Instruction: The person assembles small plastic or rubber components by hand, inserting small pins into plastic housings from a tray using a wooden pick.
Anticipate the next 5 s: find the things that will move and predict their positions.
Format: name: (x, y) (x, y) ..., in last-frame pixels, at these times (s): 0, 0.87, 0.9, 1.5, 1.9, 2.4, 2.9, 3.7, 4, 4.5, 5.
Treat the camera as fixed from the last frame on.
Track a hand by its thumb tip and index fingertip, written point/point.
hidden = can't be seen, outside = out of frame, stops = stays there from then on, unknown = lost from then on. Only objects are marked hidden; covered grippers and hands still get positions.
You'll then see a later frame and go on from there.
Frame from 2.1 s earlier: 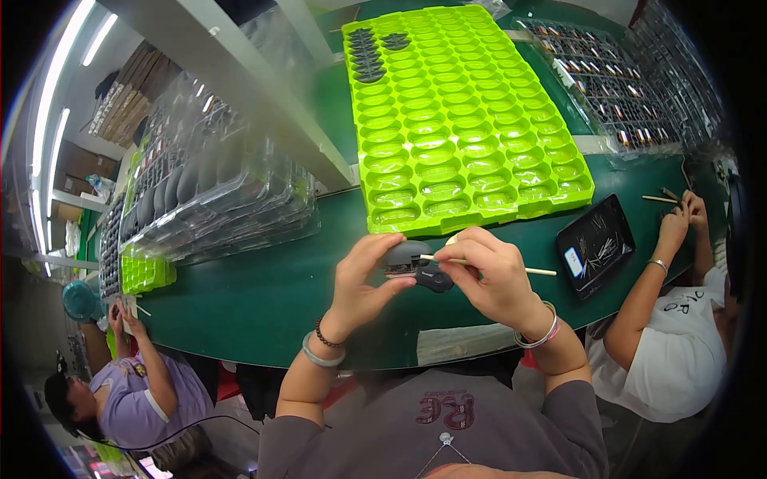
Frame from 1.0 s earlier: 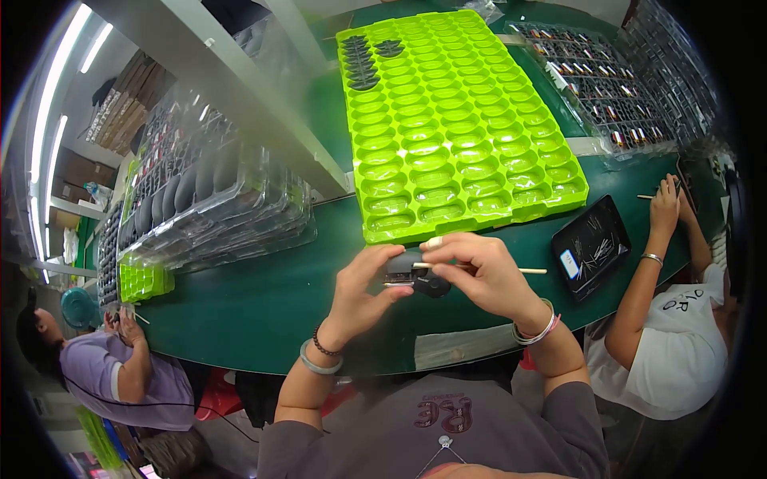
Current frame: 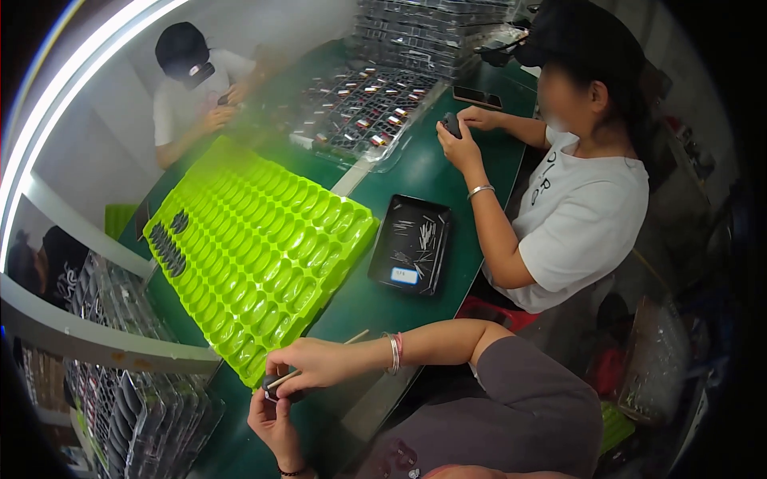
wooden pick: (318, 358) (299, 361) (296, 361) (325, 346) (343, 335) (357, 333) (352, 336) (317, 370) (330, 335) (321, 309) (337, 320)
gray earbud case body: (271, 387) (291, 363) (290, 365) (211, 425) (96, 475) (104, 450) hidden hidden hidden hidden hidden
earbud case insert with red battery: hidden hidden hidden hidden hidden hidden (105, 449) (290, 390) (281, 307) (288, 306) (299, 274)
gray oval lid shell: (177, 271) (177, 271) (177, 271) (177, 271) (177, 271) (177, 271) (177, 271) (177, 271) (177, 271) (183, 275) (206, 224)
left hand: (280, 399)/(269, 382) (290, 382)/(282, 365) (290, 381)/(281, 364) (220, 430)/(200, 427) (100, 474)/(96, 475) (103, 446)/(98, 450) (102, 442)/(98, 448) (281, 382)/(274, 391) (190, 267)/(189, 273) (172, 268)/(174, 270) (204, 239)/(203, 240)
right hand: (282, 393)/(274, 377) (305, 380)/(276, 361) (309, 379)/(277, 359) (295, 333)/(288, 328) (323, 297)/(344, 298) (356, 266)/(372, 290) (341, 276)/(358, 294) (309, 396)/(283, 378) (291, 324)/(284, 314) (296, 311)/(294, 305) (311, 275)/(305, 276)

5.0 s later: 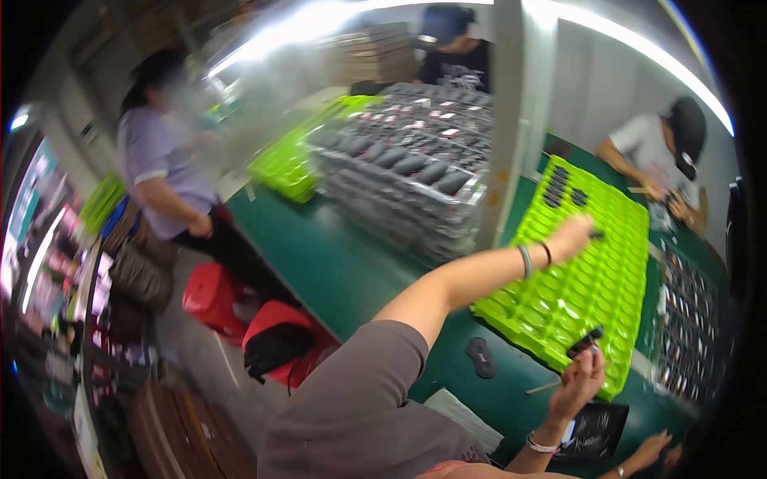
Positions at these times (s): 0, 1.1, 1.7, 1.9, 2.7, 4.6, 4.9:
wooden pick: (554, 384) (534, 412) (534, 402) stops
flat black pry tool: (481, 357) (481, 357) (481, 357) (481, 357) (481, 357) (503, 346) (514, 348)
earbud case insert with red battery: (585, 342) (507, 385) stops
gray oval lid shell: (594, 234) (500, 340) (493, 376) (489, 379) (485, 354) (495, 312) (492, 315)
left hand: (582, 234)/(582, 233) (491, 338)/(497, 339) (488, 368)/(491, 370) (496, 347)/(490, 371) (497, 334)/(501, 346) (499, 289)/(507, 307) (500, 294)/(506, 311)
right hand: (586, 354)/(583, 348) (520, 384)/(531, 378) (505, 385)/(511, 376) (505, 383)/(506, 377) (508, 363)/(514, 355) (507, 343)/(506, 342) (524, 340)/(523, 343)

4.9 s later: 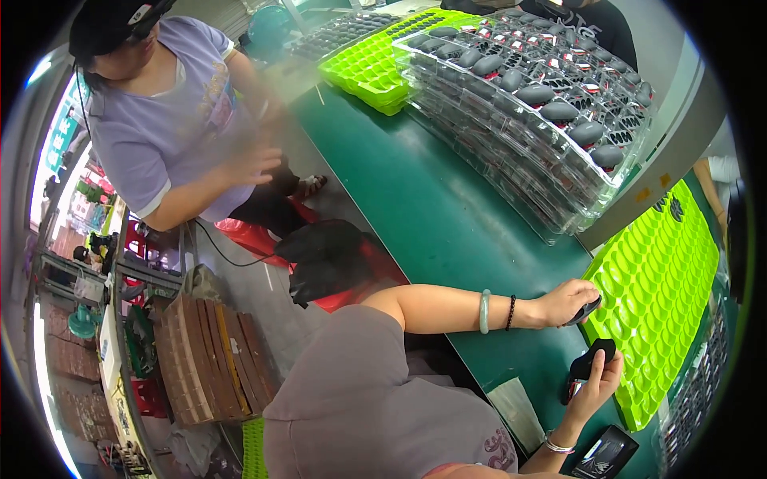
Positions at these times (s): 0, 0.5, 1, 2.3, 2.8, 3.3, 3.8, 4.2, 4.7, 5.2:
flat black pry tool: (594, 358) (594, 361) (585, 358) (582, 363) (583, 346) (580, 345) (578, 343) (582, 342) stops
gray oval lid shell: (582, 310) (585, 316) (582, 325) (573, 339) (575, 332) stops
left hand: (596, 290)/(594, 310) (597, 296)/(598, 314) (593, 304)/(595, 323) (586, 318)/(588, 328) (582, 317)/(586, 321) (580, 324)/(581, 322) (580, 319)/(579, 321) (584, 318)/(579, 322) (584, 304)/(579, 321) (584, 309)/(580, 317)
right hand: (603, 350)/(599, 351) (602, 354)/(602, 348) (591, 350)/(589, 349) (581, 354)/(582, 357) (574, 343)/(583, 343) (568, 342)/(575, 343) (564, 341)/(574, 339) (567, 341)/(575, 339) stops

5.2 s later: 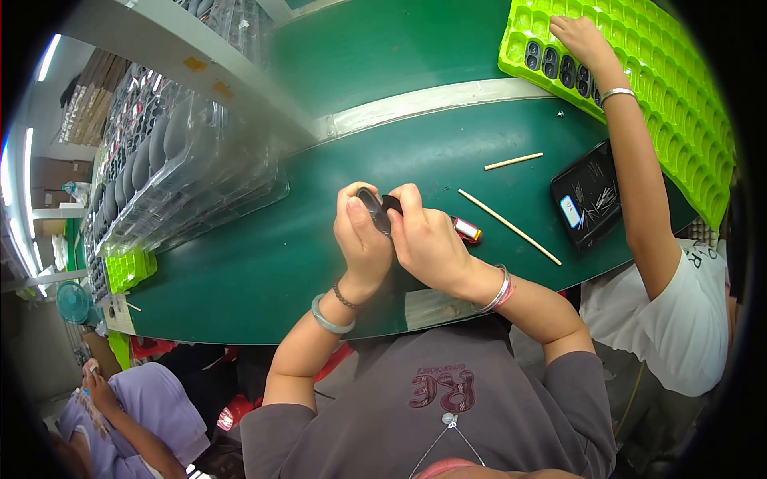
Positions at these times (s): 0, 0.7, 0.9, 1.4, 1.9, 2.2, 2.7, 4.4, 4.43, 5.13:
flat black pry tool: (392, 207) (386, 205) (391, 209) (389, 213) (392, 202) (398, 200) (373, 223) (399, 208) stops
gray oval lid shell: (374, 211) (370, 212) (375, 207) (374, 212) (374, 205) (364, 207) (348, 197) (385, 167) (386, 165) (378, 174)
left hand: (350, 199)/(373, 194) (351, 195)/(371, 190) (352, 197)/(372, 190) (360, 201)/(372, 192) (351, 188)/(378, 190) (338, 182)/(365, 184) (321, 175)/(350, 175) (363, 147)/(389, 158) (364, 146)/(389, 156) (353, 152)/(381, 161)
right hand: (391, 216)/(394, 203) (388, 215)/(392, 201) (391, 219)/(393, 204) (387, 221)/(393, 210) (386, 212)/(392, 201) (390, 206)/(396, 196) (373, 233)/(377, 199) (435, 184)/(425, 166) (436, 181)/(426, 162) (437, 192)/(419, 154)

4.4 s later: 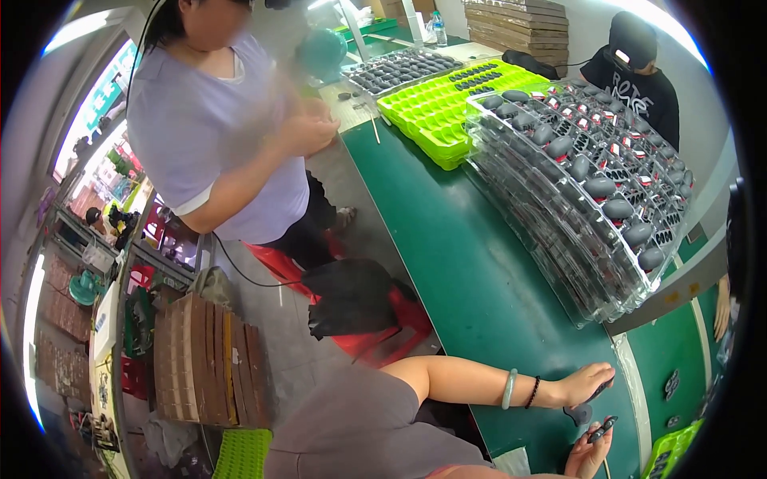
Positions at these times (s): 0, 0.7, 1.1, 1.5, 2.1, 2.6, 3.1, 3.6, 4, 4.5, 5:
gray oval lid shell: (598, 389) (598, 390) (599, 400) (599, 398) (599, 400) (600, 412) (593, 418) (585, 419) (593, 416) stops
gray oval lid liner: (602, 429) (598, 431) (590, 442) (608, 435) (614, 435) (586, 417) (592, 420) (583, 420) (592, 417) stops
left hand: (611, 371)/(603, 388) (612, 369)/(604, 388) (613, 384)/(607, 393) (602, 382)/(601, 394) (601, 375)/(599, 391) (602, 385)/(596, 404) (603, 399)/(592, 415) (579, 408)/(580, 410) (593, 397)/(588, 407) (590, 398)/(588, 405) (580, 407)/(581, 407)
right hand: (597, 429)/(604, 415) (594, 435)/(610, 410) (596, 440)/(603, 425) (609, 427)/(604, 420) (610, 430)/(609, 421) (588, 421)/(596, 418) (587, 421)/(586, 415) (581, 425)/(581, 422) (598, 422)/(594, 413) (600, 422)/(594, 413) (587, 420)/(586, 421)

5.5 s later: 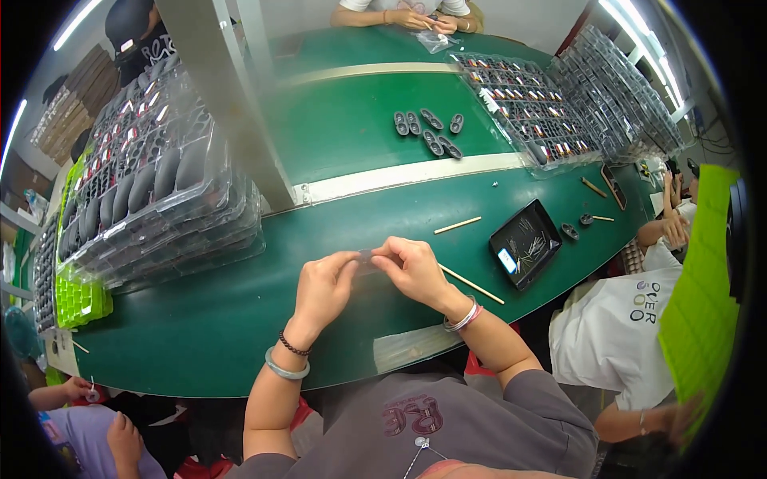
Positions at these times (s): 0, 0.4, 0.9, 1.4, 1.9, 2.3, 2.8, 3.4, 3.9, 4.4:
gray oval lid shell: (366, 259) (368, 256) (370, 258) (369, 270) (366, 284) stops
gray oval lid liner: (367, 260) (369, 257) (371, 259) (370, 271) (366, 284) (361, 287) (361, 287) (361, 287) (361, 287) hidden
gray earbud case body with battery: hidden hidden hidden hidden hidden (67, 244) (165, 173) (256, 252) (359, 257) (375, 263)
left hand: (353, 264)/(357, 258) (356, 263)/(359, 256) (361, 263)/(364, 256) (364, 263)/(365, 252) (350, 237)/(348, 234) (273, 239)/(274, 231) (175, 140)/(163, 141) (224, 234)/(242, 224) (340, 249)/(361, 250) (354, 267)/(364, 257)
right hand: (376, 257)/(381, 255) (377, 256)/(380, 252) (382, 256)/(383, 254) (381, 260)/(381, 256) (384, 265)/(379, 253) (380, 254)/(378, 246) (422, 217)/(418, 211) (395, 242)/(388, 237) (382, 247)/(370, 242) (385, 244)/(360, 248)

